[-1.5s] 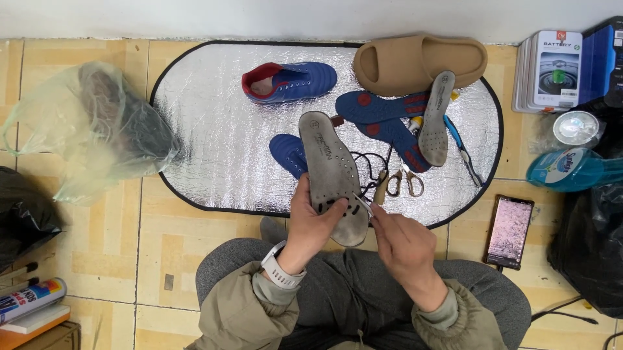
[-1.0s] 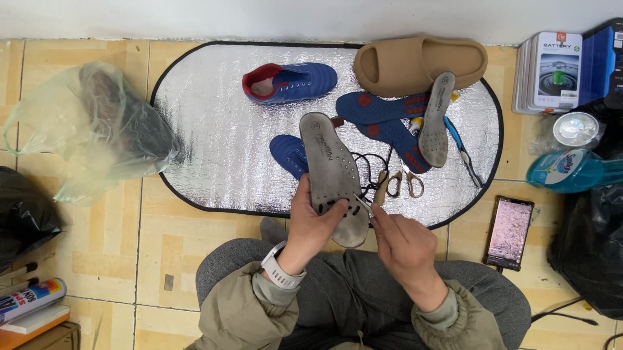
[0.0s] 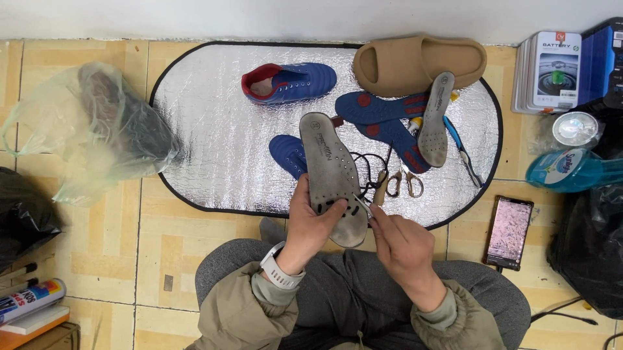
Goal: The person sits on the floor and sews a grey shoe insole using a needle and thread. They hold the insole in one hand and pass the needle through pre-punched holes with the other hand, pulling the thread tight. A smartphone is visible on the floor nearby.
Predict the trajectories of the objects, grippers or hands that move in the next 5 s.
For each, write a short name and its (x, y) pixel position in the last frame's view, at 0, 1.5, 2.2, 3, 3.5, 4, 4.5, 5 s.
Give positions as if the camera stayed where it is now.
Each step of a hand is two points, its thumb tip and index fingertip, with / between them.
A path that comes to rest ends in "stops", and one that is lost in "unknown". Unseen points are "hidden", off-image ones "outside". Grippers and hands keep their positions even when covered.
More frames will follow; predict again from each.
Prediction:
thin metal needle tool: (366, 208) (363, 206) (368, 210) (367, 211) (370, 207) (365, 206) (370, 210) (379, 204)
left hand: (341, 203)/(332, 179) (341, 204)/(332, 179) (342, 205)/(333, 180) (345, 203)/(330, 179) (340, 206)/(328, 176) (338, 205)/(324, 175) (342, 207)/(330, 176) (336, 195)/(319, 173)
right hand: (376, 220)/(375, 205) (378, 219)/(374, 206) (376, 224)/(368, 211) (373, 220)/(369, 209) (377, 223)/(372, 209) (375, 222)/(367, 213) (382, 219)/(369, 225) (388, 213)/(388, 206)

